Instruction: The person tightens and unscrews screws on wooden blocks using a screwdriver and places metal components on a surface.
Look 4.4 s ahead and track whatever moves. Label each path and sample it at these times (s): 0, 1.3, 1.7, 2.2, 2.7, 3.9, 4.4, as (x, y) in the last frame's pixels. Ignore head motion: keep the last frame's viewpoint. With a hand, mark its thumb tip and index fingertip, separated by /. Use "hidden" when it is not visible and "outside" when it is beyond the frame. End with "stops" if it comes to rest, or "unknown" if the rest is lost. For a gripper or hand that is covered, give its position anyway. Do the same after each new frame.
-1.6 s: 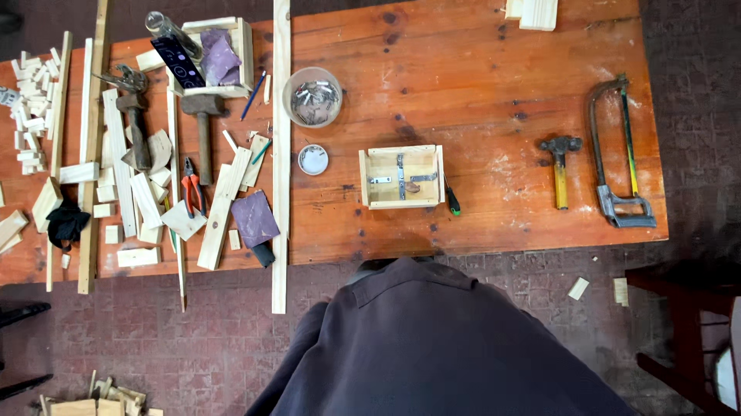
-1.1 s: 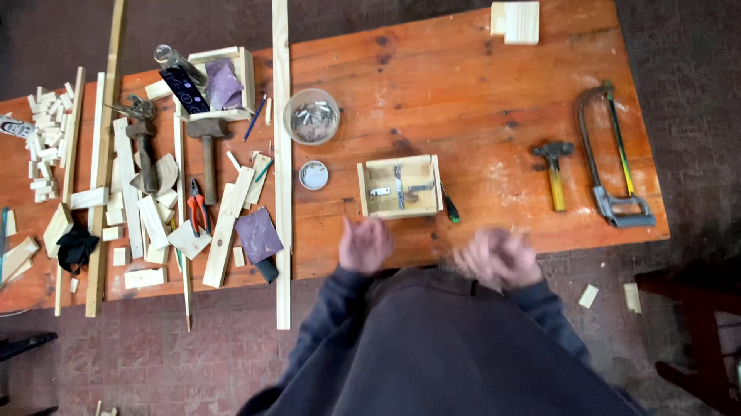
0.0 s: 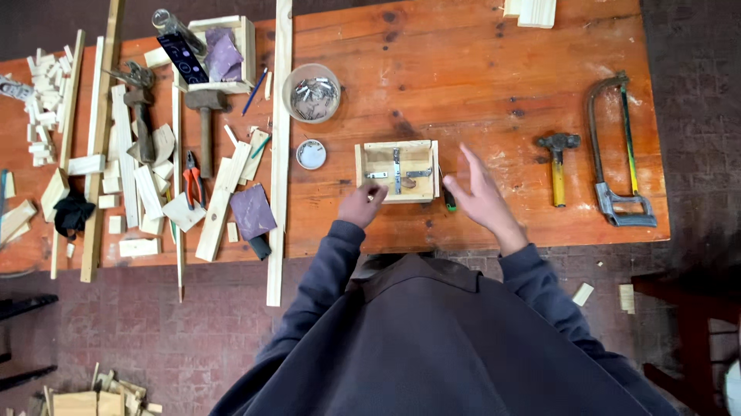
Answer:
green and black screwdriver: (448, 199) (405, 147) (396, 144) (397, 143) (394, 156) hidden (383, 155)
left hand: (388, 188)/(380, 189) (395, 177)/(398, 174) (394, 184)/(398, 175) (391, 182)/(395, 175) (389, 188)/(392, 173) (388, 182)/(399, 175) (390, 179)/(398, 175)
right hand: (444, 181)/(461, 147) (396, 148)/(404, 139) (389, 140)/(396, 134) (389, 140)/(397, 135) (394, 154)/(404, 163) (393, 157)/(395, 161) (383, 150)/(406, 169)

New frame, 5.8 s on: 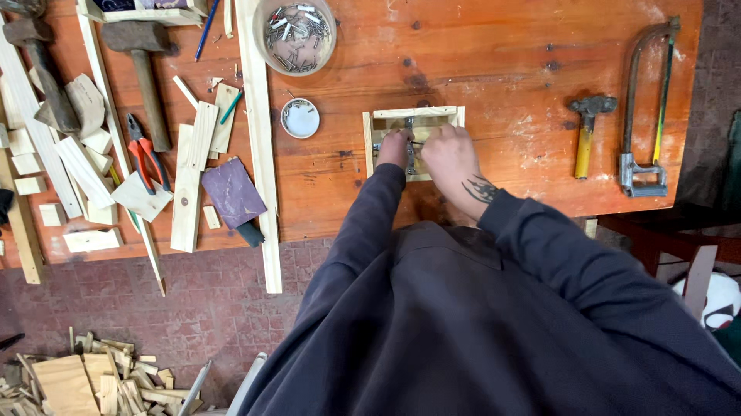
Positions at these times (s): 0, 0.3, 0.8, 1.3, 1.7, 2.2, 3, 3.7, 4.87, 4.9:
green and black screwdriver: (419, 143) (419, 142) (419, 139) (420, 136) (431, 134) (444, 140) (440, 122) (444, 121) hidden hidden
left hand: (402, 144)/(412, 140) (404, 145)/(414, 140) (408, 141)/(413, 141) (408, 144)/(411, 141) (409, 143)/(412, 139) (409, 139)/(409, 139) (321, 104)/(317, 104) (402, 136)/(403, 124) (406, 128)/(409, 124) (406, 129)/(409, 124)
right hand: (437, 147)/(438, 150) (418, 157)/(412, 153) (422, 147)/(423, 148) (425, 159)/(414, 144) (435, 158)/(428, 139) (444, 147)/(443, 128) (433, 129)/(441, 117) (435, 127)/(447, 115) (406, 128)/(428, 130) (408, 121)/(433, 129)

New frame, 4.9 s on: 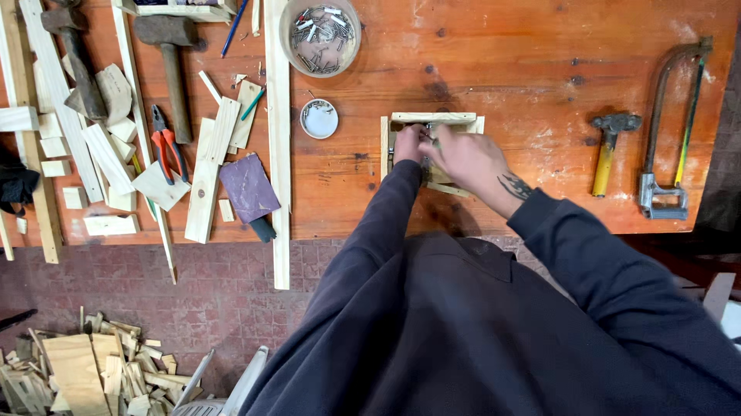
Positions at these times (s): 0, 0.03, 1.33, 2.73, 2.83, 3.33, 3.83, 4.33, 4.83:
green and black screwdriver: hidden hidden (432, 128) (441, 129) (440, 130) (501, 139) (553, 138) (549, 142) (491, 146)
left hand: (423, 137)/(426, 133) (424, 138)/(426, 133) (424, 139)/(424, 133) (421, 138)/(421, 133) (422, 138)/(422, 132) (420, 141)/(419, 137) (318, 112)/(302, 108) (433, 129)/(435, 124) (433, 153)/(436, 146)
right hand: (426, 140)/(447, 144) (428, 135)/(452, 143) (448, 154)/(441, 134) (456, 140)/(448, 125) (456, 148)/(444, 130) (498, 148)/(499, 133) (561, 136)/(574, 130) (541, 143)/(555, 135) (481, 152)/(493, 140)

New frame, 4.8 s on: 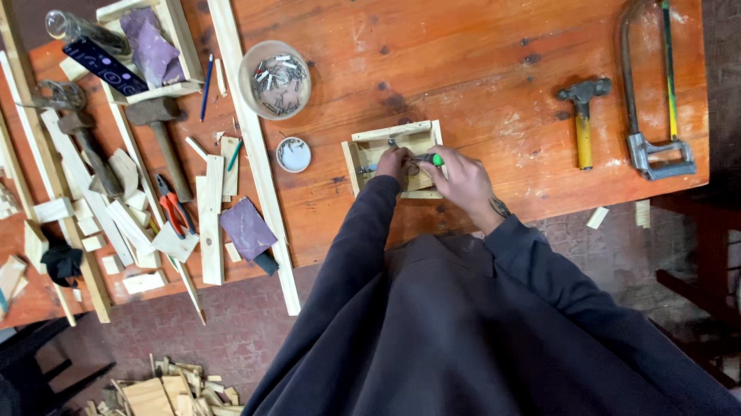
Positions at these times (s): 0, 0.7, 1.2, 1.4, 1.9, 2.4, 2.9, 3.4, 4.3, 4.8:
green and black screwdriver: (428, 158) (419, 160) (416, 162) (417, 162) (408, 160) (402, 164) (413, 162) (402, 167) (404, 163) (422, 161)
right hand: (421, 165)/(429, 152) (417, 167)/(422, 154) (417, 170)/(418, 159) (419, 170)/(418, 158) (418, 163)/(426, 165) (414, 174)/(416, 175) (424, 168)/(435, 177) (400, 178)/(412, 160) (412, 167)/(408, 152) (424, 172)/(418, 154)

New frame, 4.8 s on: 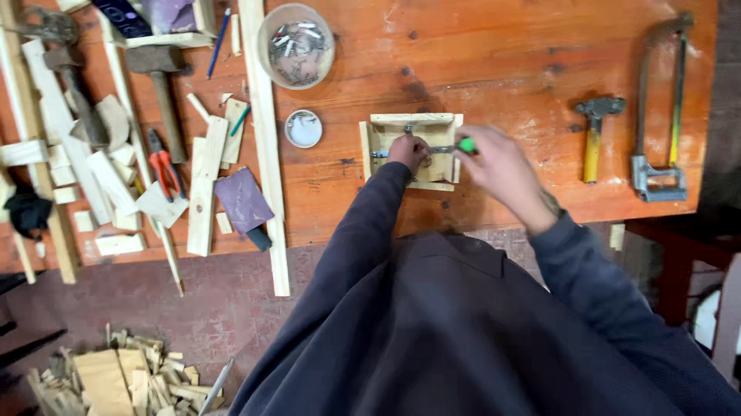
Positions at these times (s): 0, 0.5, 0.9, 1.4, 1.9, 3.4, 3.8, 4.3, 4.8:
green and black screwdriver: (457, 147) (473, 142) (466, 140) (452, 145) (453, 145) (445, 145) (450, 142) (468, 146) (439, 136)
left hand: (426, 153)/(427, 149) (319, 117)/(304, 108) (436, 151)/(441, 143) (441, 150)/(444, 147) (441, 150)/(444, 148) (440, 151)/(442, 150) (439, 151)/(441, 147) (440, 152)/(439, 148) (314, 131)/(309, 134)
right hand: (457, 159)/(456, 139) (467, 148)/(476, 135) (459, 146)/(465, 135) (469, 153)/(467, 157) (457, 133)/(483, 151) (460, 150)/(452, 140) (461, 163)/(448, 149) (466, 155)/(467, 138) (433, 144)/(445, 129)

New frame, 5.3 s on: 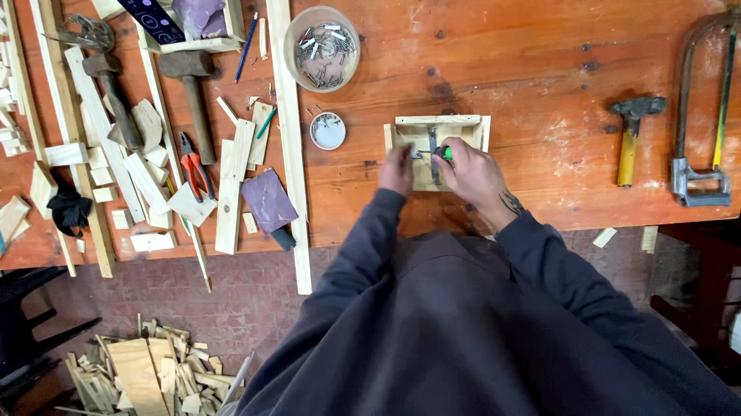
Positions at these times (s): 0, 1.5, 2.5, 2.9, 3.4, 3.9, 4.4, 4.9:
green and black screwdriver: (441, 151) hidden (418, 162) stops
left hand: (411, 157)/(413, 146) (420, 169)/(420, 159) (431, 186)/(420, 176) (433, 182)/(419, 173) (435, 179)/(423, 168) (429, 175)/(423, 164) (434, 179)/(426, 168) (444, 174)/(431, 161)
right hand: (438, 162)/(445, 146) (429, 167)/(427, 162) (422, 154)/(420, 139) (424, 154)/(439, 150) (436, 162)/(418, 150) (420, 165)/(416, 155) (408, 164)/(412, 153) (411, 161)/(414, 154)

